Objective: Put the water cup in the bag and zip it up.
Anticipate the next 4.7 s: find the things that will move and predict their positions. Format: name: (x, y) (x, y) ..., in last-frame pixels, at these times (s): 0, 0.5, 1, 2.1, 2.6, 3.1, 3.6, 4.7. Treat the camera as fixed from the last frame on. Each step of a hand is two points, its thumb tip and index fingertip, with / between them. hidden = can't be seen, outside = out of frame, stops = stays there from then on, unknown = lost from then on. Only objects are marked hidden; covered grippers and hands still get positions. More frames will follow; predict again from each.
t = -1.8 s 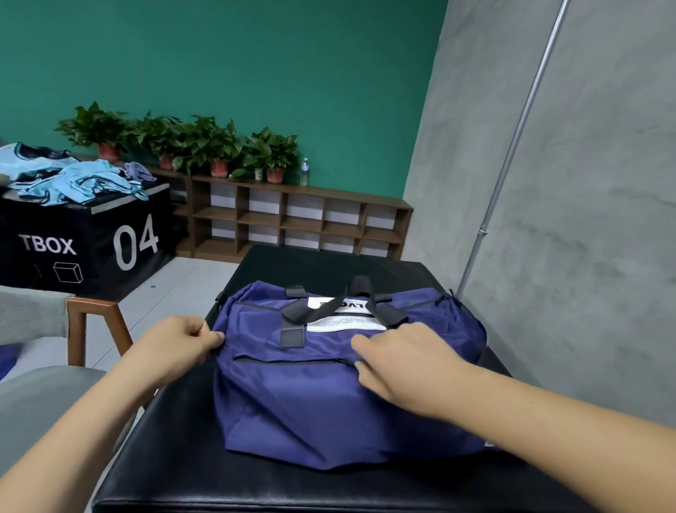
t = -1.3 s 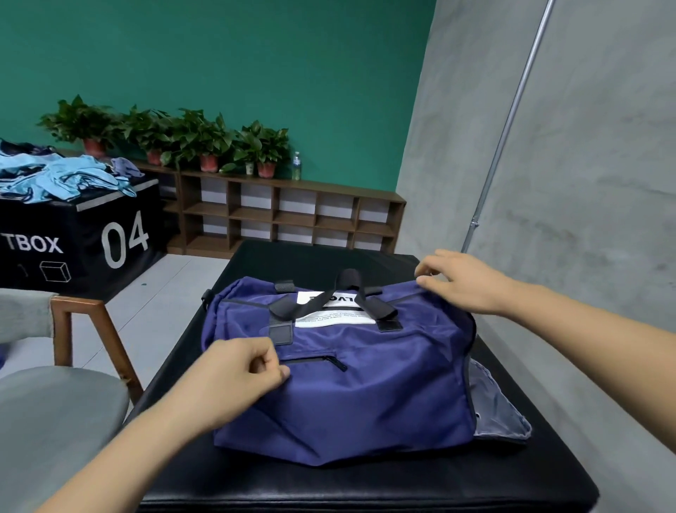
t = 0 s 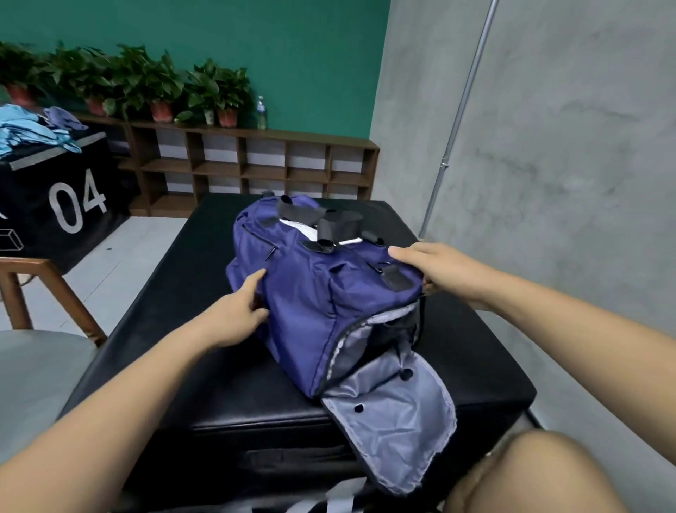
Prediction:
left hand: (265, 312)/(266, 268) (277, 340)/(276, 326) (357, 494)/(357, 472) (378, 389)/(361, 384) (366, 333)/(351, 340) (369, 328)/(368, 320) (345, 315)/(351, 312) (361, 319)/(350, 308)
right hand: (389, 247)/(399, 271) (419, 300)/(409, 304) (425, 351)/(415, 351) (427, 365)/(417, 364) (392, 369)/(399, 370) (403, 370)/(411, 386) (423, 335)/(425, 348) (376, 315)/(388, 337)

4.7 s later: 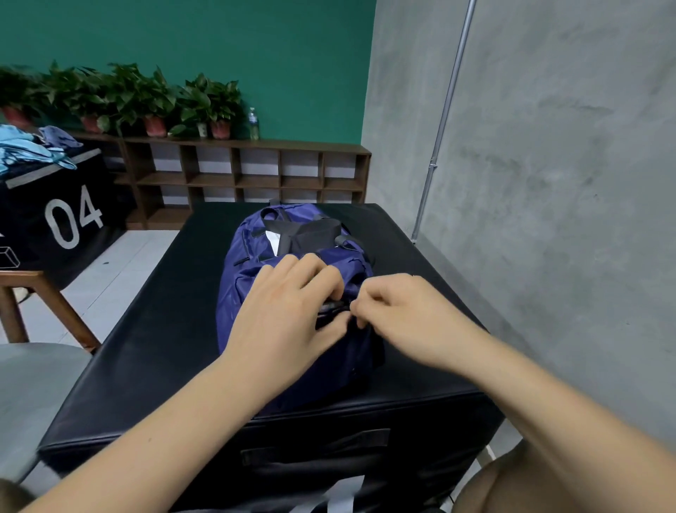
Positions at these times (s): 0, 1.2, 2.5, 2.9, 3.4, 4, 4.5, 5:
navy blue duffel bag: (301, 296) (301, 303) (299, 308) (300, 308) (303, 308) (297, 306) (297, 304) (295, 310)
left hand: (344, 311)/(333, 300) (289, 318)/(280, 326) (266, 362)/(244, 372) (260, 403)/(230, 414) (280, 390)/(240, 380) (248, 330)/(237, 336) (195, 304)/(191, 316) (213, 283)/(206, 285)
right hand: (359, 306)/(371, 327) (375, 321)/(390, 320) (379, 331)/(392, 329) (380, 330)/(391, 327) (379, 345)/(396, 346) (339, 386)/(365, 395) (220, 385)/(238, 388) (351, 333)/(366, 318)

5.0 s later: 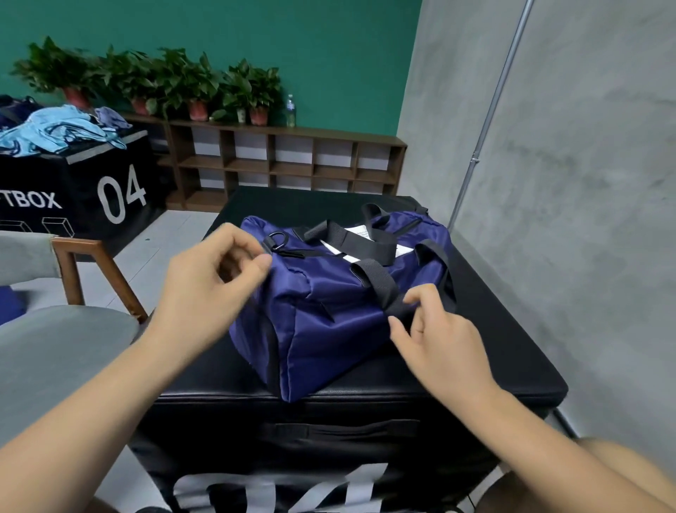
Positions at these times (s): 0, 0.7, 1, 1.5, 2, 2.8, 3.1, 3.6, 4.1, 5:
navy blue duffel bag: (338, 294) (338, 292) (330, 294) (330, 292) (332, 290) (333, 292) (333, 294) (338, 291) (327, 283) (303, 287)
left hand: (266, 261)/(260, 262) (306, 298)/(299, 281) (301, 296)/(295, 284) (300, 288)/(292, 284) (286, 273)/(282, 285) (281, 269)/(275, 281) (283, 272)/(276, 281) (267, 273)/(259, 254) (306, 272)/(301, 261) (362, 300)/(347, 314)
right hand: (392, 322)/(409, 308) (419, 201)/(417, 197) (368, 213)/(331, 206) (338, 260)/(359, 272) (326, 303)/(338, 315) (450, 249)/(450, 256) (437, 232)/(444, 237) (448, 254)/(455, 267) (434, 308)/(446, 325) (377, 373)/(378, 369)

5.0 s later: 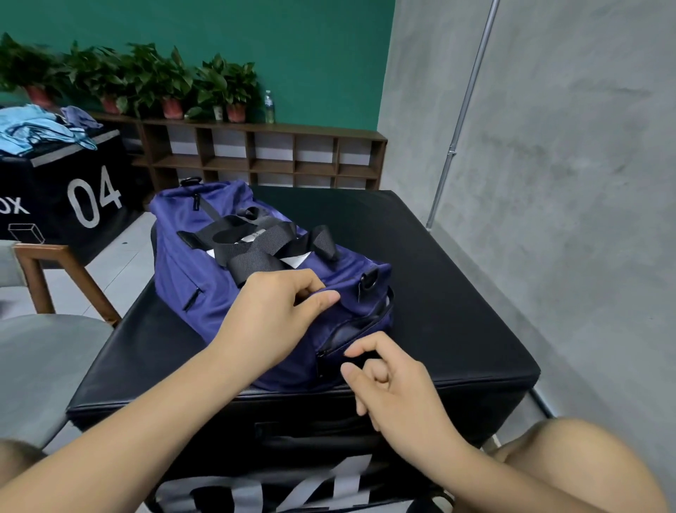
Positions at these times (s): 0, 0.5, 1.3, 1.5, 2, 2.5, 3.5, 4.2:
navy blue duffel bag: (272, 283) (266, 283) (267, 284) (265, 285) (270, 284) (267, 285) (280, 277) (317, 259)
left hand: (333, 294)/(319, 308) (329, 276)/(318, 296) (319, 320)/(285, 323) (313, 317)/(278, 321) (325, 325)/(292, 330) (255, 238)/(251, 255) (177, 213)/(171, 211) (261, 286)/(218, 240)
right hand: (349, 366)/(351, 362) (314, 350)/(319, 358) (356, 342)/(373, 361) (392, 317)/(410, 334) (411, 276)/(424, 290) (374, 287)/(384, 302) (336, 323)/(365, 331) (372, 306)/(405, 277)

